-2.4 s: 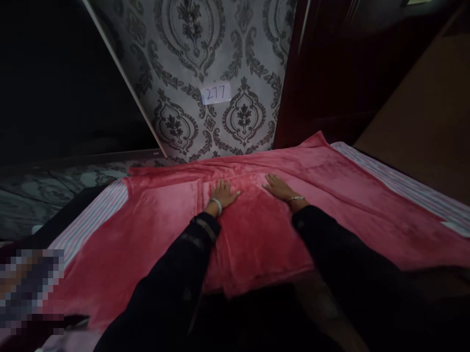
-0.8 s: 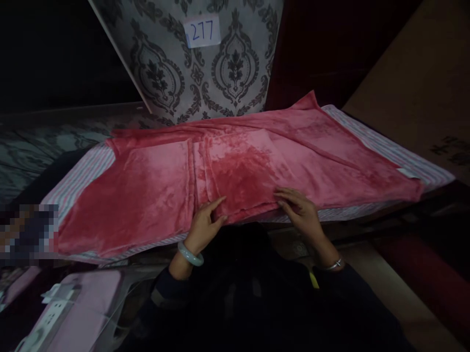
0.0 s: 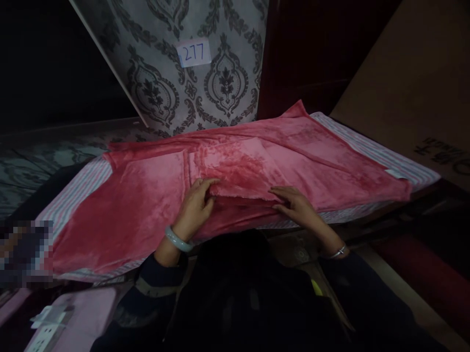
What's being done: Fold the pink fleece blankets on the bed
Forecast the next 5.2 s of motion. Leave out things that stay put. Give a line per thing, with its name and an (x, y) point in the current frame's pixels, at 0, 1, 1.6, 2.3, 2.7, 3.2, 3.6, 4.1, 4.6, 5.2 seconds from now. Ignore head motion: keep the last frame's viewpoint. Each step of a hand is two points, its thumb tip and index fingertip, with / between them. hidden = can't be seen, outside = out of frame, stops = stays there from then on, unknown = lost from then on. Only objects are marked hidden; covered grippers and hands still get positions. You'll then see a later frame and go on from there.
folded pink fleece blanket: (209, 178) (208, 186) stops
left hand: (210, 197)/(220, 181) (209, 222)/(223, 205) (205, 230)/(223, 209) (242, 214)/(231, 195) (234, 192)/(227, 174) (231, 171)/(220, 160) (226, 153)/(221, 147) (219, 156)/(208, 151) (229, 181)/(222, 166) (187, 206)/(188, 193)
right hand: (272, 204)/(266, 192) (278, 204)/(265, 192) (275, 212)/(263, 201) (241, 212)/(235, 195) (250, 175)/(245, 160) (238, 169)/(241, 156) (239, 144)/(240, 138) (237, 153)/(240, 147) (228, 184)/(227, 171) (230, 192)/(228, 180)

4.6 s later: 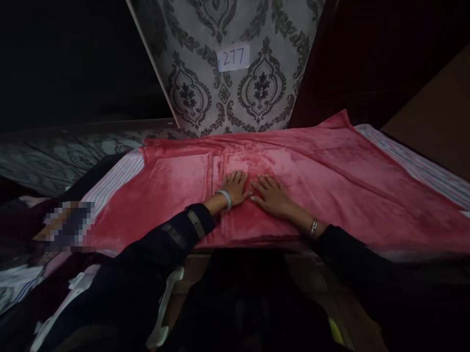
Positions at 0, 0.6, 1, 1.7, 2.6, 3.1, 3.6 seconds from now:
folded pink fleece blanket: (224, 188) (224, 188) (224, 188) (214, 200) (207, 210) (260, 175) (257, 191)
left hand: (251, 190)/(246, 173) (207, 212)/(209, 197) (198, 247)/(198, 224) (132, 234)/(126, 227) (133, 179)/(132, 177) (303, 200)/(311, 195) (222, 184)/(217, 177)
right hand: (250, 193)/(250, 179) (251, 202)/(250, 188) (206, 240)/(196, 229) (202, 251)/(197, 230) (198, 201)/(196, 187) unknown

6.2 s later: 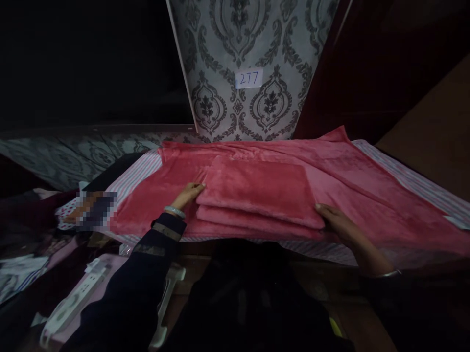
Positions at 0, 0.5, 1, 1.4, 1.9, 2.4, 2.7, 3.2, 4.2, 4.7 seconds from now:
left hand: (211, 183)/(204, 190) (210, 188)/(201, 194) (219, 161)/(212, 153) (237, 163)/(231, 156) (234, 167)/(226, 161) (234, 167)/(225, 161) (243, 164)/(238, 156) (261, 193)/(259, 175) (239, 203)/(235, 186) (218, 219)/(218, 205)
right hand: (312, 204)/(313, 213) (306, 201)/(308, 189) (303, 169)/(307, 156) (270, 163)/(275, 161) (269, 169)/(274, 166) (270, 170)/(273, 165) (266, 156)/(262, 154) (252, 168)/(249, 165) (221, 170)/(216, 163) (225, 168)/(220, 161)

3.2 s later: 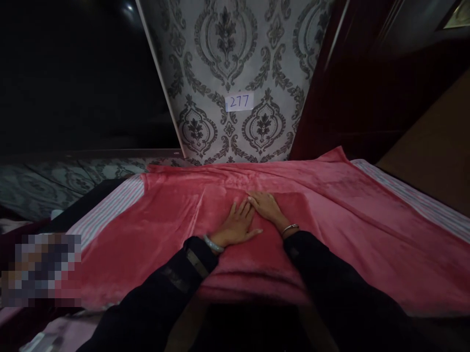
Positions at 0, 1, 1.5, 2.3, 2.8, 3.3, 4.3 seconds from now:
left hand: (261, 231)/(257, 207) (235, 247)/(230, 223) (208, 273)/(208, 251) (263, 204)/(268, 197) (273, 204)/(275, 193) (293, 200)/(299, 201) (239, 246)/(243, 222)
right hand: (249, 198)/(245, 192) (212, 201)/(207, 192) (217, 199)/(212, 189) (252, 235)/(241, 220) (282, 264)/(260, 241) (275, 222)/(265, 209) (276, 263)/(265, 235)

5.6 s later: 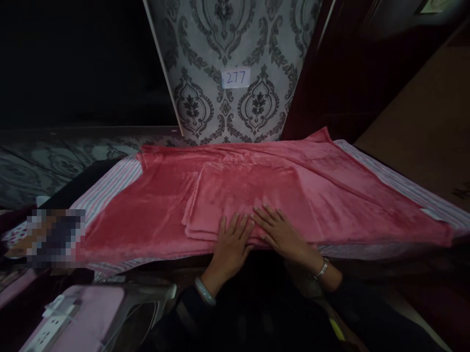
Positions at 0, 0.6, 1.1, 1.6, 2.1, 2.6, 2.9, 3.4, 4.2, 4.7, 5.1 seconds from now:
left hand: (252, 243)/(255, 222) (244, 258)/(251, 235) (206, 211)/(201, 197) (187, 222)/(186, 223) (193, 219)/(188, 223) (188, 215)/(181, 217) (192, 215)/(183, 218) (185, 215)/(177, 219) (184, 215)/(177, 217) (240, 207)/(237, 189) (239, 209)/(235, 193)
right hand: (259, 234)/(250, 215) (215, 192)/(211, 177) (205, 217)/(199, 201) (261, 235)/(251, 221) (322, 229)/(315, 230) (325, 226)/(315, 226) (319, 226)/(318, 235) (331, 224)/(332, 236) (331, 230)/(327, 231) (268, 213)/(265, 196) (271, 217)/(266, 201)

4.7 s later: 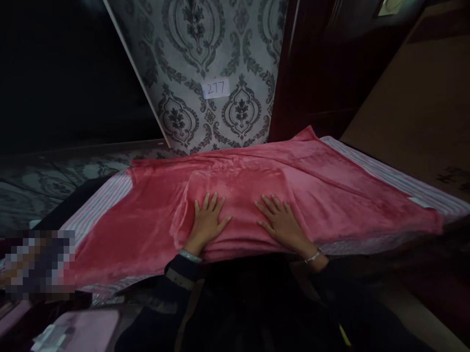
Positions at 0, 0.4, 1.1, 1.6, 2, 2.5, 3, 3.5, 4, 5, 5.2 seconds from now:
left hand: (229, 215)/(225, 197) (228, 217)/(224, 201) (211, 221)/(201, 205) (210, 219)/(200, 204) (210, 217)/(200, 204) (209, 216)/(200, 202) (240, 228)/(237, 209) (220, 246)/(219, 223) (185, 244)/(194, 220) (193, 162)/(191, 160) (214, 162)/(213, 157)
right hand: (257, 218)/(254, 201) (261, 222)/(255, 206) (195, 199)/(192, 185) (197, 197)/(195, 182) (223, 220)/(217, 204) (258, 252)/(248, 228) (272, 225)/(268, 210) (287, 246)/(283, 222) (296, 243)/(285, 221) (284, 152)/(282, 150) (260, 155)/(258, 151)

